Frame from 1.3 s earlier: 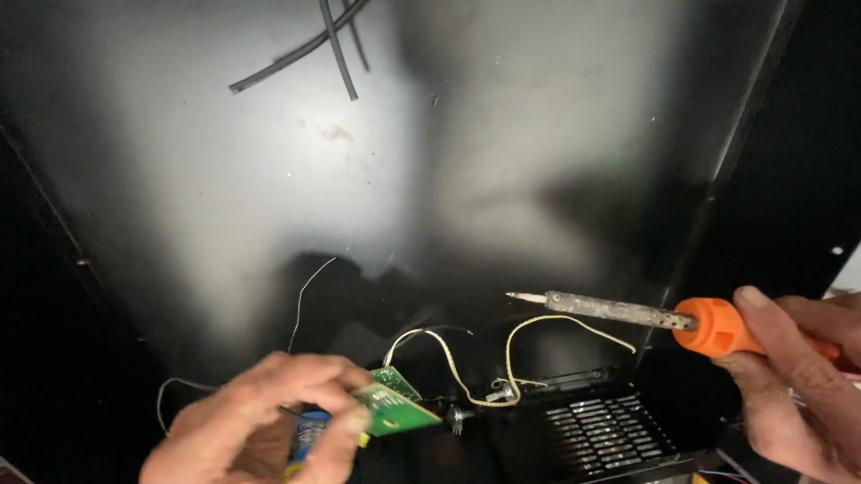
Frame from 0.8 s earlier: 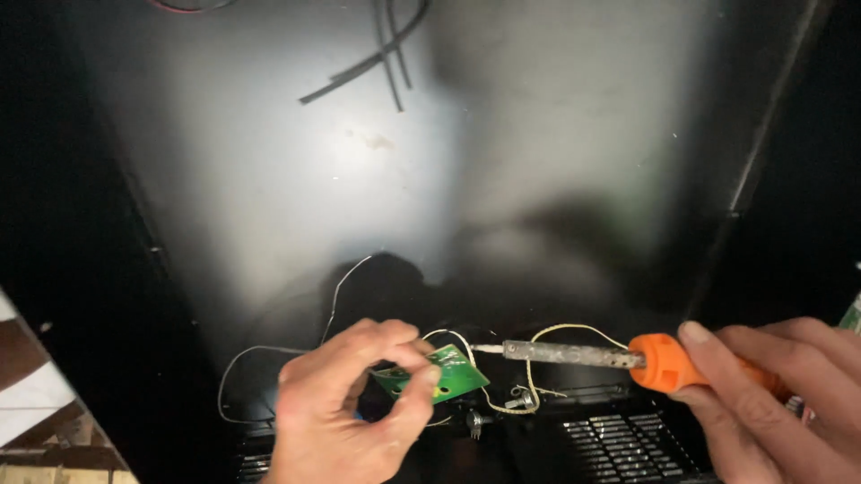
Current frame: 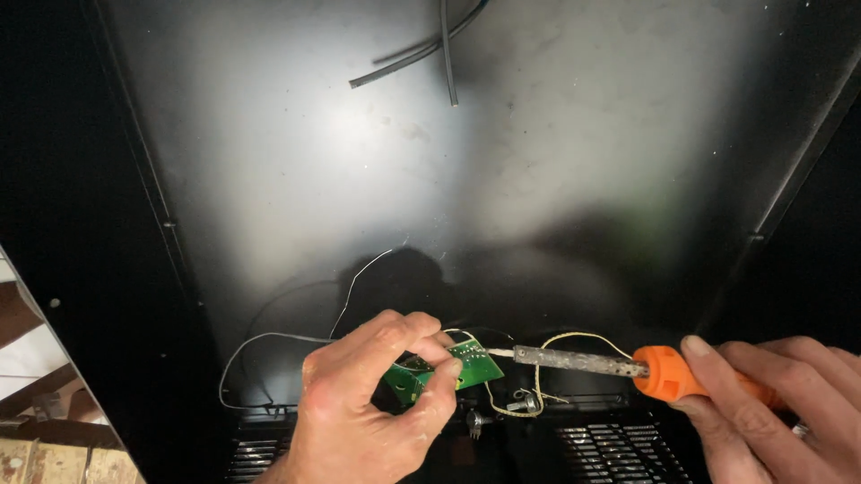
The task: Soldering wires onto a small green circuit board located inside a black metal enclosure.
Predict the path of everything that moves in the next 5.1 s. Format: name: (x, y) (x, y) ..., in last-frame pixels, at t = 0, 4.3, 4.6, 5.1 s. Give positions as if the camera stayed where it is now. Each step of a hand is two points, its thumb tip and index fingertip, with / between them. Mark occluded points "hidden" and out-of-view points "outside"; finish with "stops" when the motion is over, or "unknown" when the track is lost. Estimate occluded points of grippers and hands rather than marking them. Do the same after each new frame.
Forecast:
green circuit board with LEDs: (468, 366) (481, 417) (421, 439) (327, 481)
green circuit board with potentiometer: (402, 382) (402, 382) (402, 382) (434, 394)
pale yellow ribbon cable: (538, 376) (538, 376) (538, 376) (700, 390)
left hand: (449, 357)/(443, 344) (459, 393)/(463, 353) (404, 412)/(431, 372) (324, 443)/(382, 415)
right hand: (673, 389)/(687, 341) (663, 352)/(667, 292) (513, 347)/(484, 310) (525, 398)/(493, 388)

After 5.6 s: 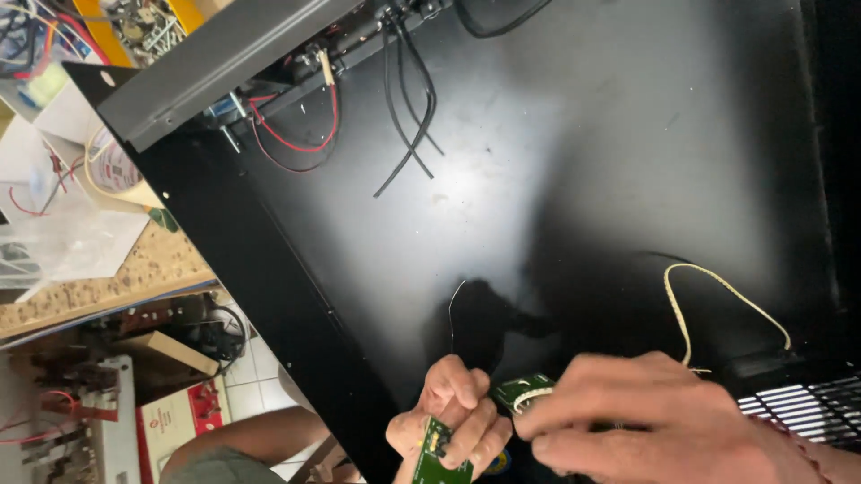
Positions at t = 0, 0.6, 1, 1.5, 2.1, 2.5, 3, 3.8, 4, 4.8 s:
green circuit board with LEDs: (439, 457) (460, 455) (466, 454) (474, 455) (473, 455) (475, 456) (479, 452) (517, 397) (526, 398) (532, 399)
green circuit board with potentiometer: (522, 393) (511, 358) (507, 351) (522, 353) hidden hidden hidden (514, 330) (518, 333) (522, 341)
pale yellow ribbon cable: (681, 323) (690, 322) (685, 335) (706, 346) (712, 344) (714, 346) (722, 339) (733, 341) (741, 334) (739, 327)
left hand: (431, 420)/(467, 400) (456, 421)/(486, 398) (464, 421)/(492, 396) (475, 425)/(494, 394) (476, 425)/(494, 392) (478, 430)/(494, 393) (478, 425)/(497, 394) (486, 383)/(493, 342) (499, 379)/(487, 322) (504, 383)/(502, 324)
right hand: (560, 469)/(528, 438) (516, 420)/(501, 415) (504, 390)/(503, 417) (504, 395)/(507, 411) (505, 398)/(503, 405) (509, 401)/(507, 406) (519, 399)/(504, 402) (539, 352)/(526, 361) (543, 346)/(528, 357) (539, 348)/(521, 354)

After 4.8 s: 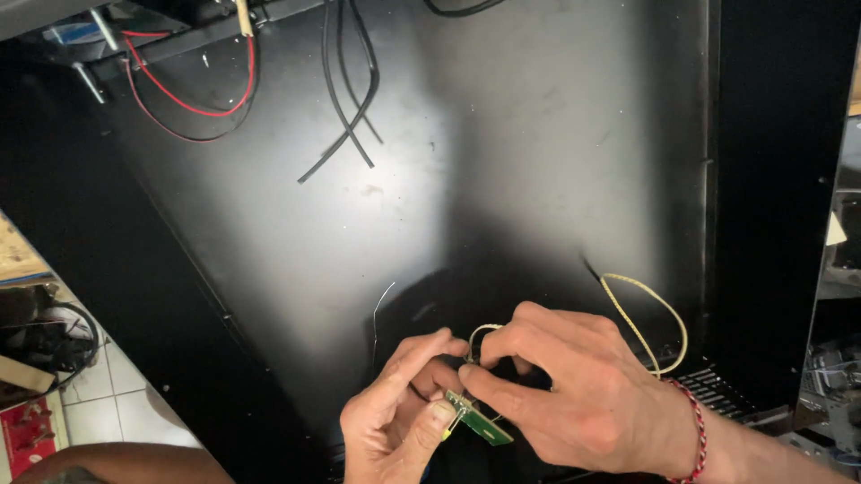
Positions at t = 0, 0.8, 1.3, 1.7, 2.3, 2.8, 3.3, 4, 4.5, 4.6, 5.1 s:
green circuit board with LEDs: (478, 419) (505, 407) (522, 404) (521, 410) (515, 413) (523, 402) (527, 398) (526, 403) (525, 397) (525, 396) (515, 398)
green circuit board with potentiometer: (470, 356) (496, 383) (504, 382) (510, 381) stops
pale yellow ribbon cable: (683, 344) (681, 334) (685, 328) (682, 327) (677, 328) (687, 324) stops
left hand: (448, 403)/(445, 336) (483, 391)/(503, 364) (498, 386)/(517, 366) (499, 397)/(511, 380) (493, 398)/(513, 377) (504, 386)/(520, 363) (506, 387)/(517, 359) (505, 390)/(515, 363) (501, 383)/(509, 357) (504, 383)/(512, 357) (490, 388)/(505, 363)
right hand: (491, 366)/(470, 372) (515, 367)/(508, 372) (524, 368)/(524, 372) (522, 370)/(525, 375) (524, 371)/(521, 379) (539, 364)/(529, 364) (545, 356)/(533, 358) (547, 357)/(535, 360) (595, 327)/(575, 328) (580, 338)/(565, 338) (539, 412)/(535, 373)

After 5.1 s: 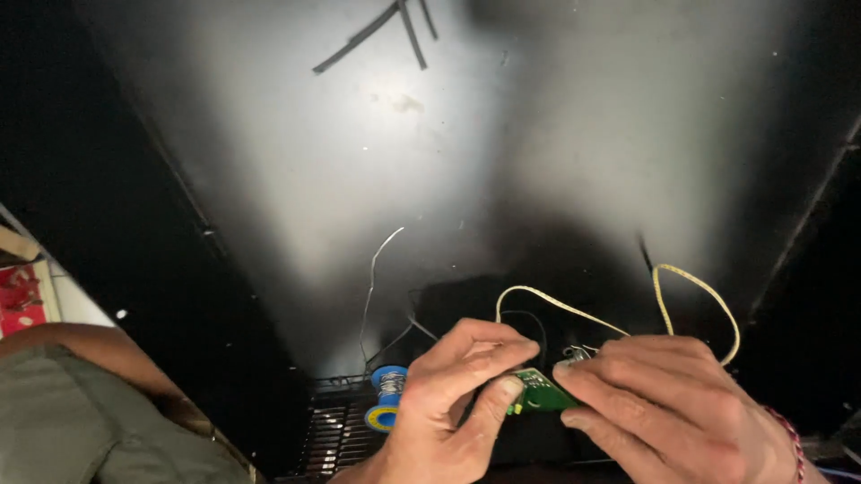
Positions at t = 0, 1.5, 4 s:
green circuit board with LEDs: (540, 391) (553, 400) (536, 371)
left hand: (512, 374)/(535, 349) (528, 375)/(557, 337) (507, 348)/(541, 313)
right hand: (562, 410)/(569, 367) outside unknown

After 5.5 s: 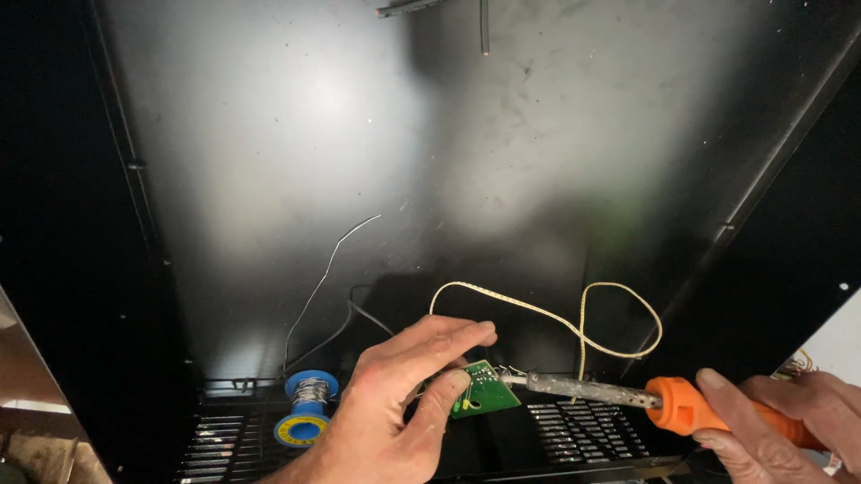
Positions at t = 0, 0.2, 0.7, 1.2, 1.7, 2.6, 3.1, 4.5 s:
orange-handled soldering iron: (667, 402) (666, 402) (669, 405) (676, 403) (671, 409) (679, 410) (673, 404) (648, 397)
green circuit board with LEDs: (483, 390) (483, 389) (483, 391) (492, 386) (493, 389) (478, 417) (474, 388) (467, 385)
left hand: (457, 366)/(497, 335) (456, 367)/(496, 335) (458, 369)/(496, 334) (461, 364)/(499, 322) (470, 362)/(503, 334) (455, 387)/(504, 371) (451, 368)/(492, 350) (440, 368)/(488, 345)
right hand: (705, 435)/(704, 371) (708, 435)/(706, 370) (710, 436)/(708, 374) (724, 440)/(719, 372) (712, 450)/(712, 377) (719, 451)/(710, 373) (703, 431)/(712, 374) (674, 416)/(688, 367)

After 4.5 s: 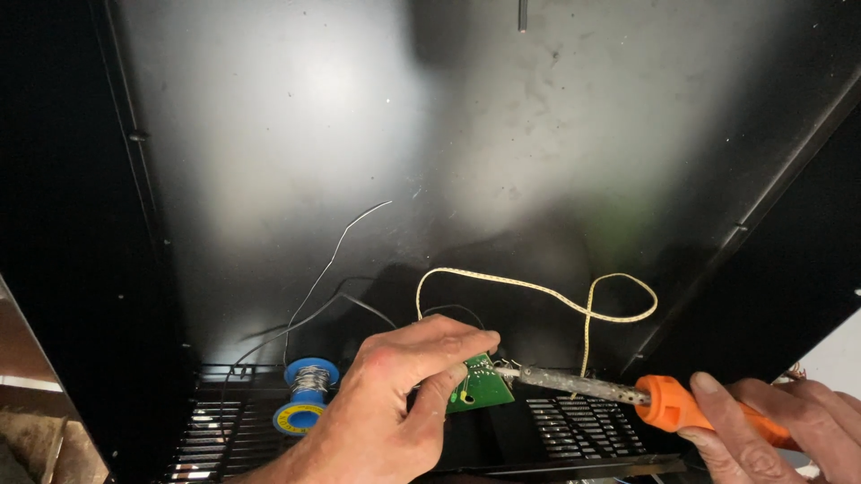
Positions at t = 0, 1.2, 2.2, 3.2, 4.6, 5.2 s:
right hand: (682, 421)/(699, 372) (698, 446)/(699, 375) (695, 443)/(707, 387) (698, 444)/(710, 384) (698, 436)/(710, 383) (697, 443)/(710, 386)

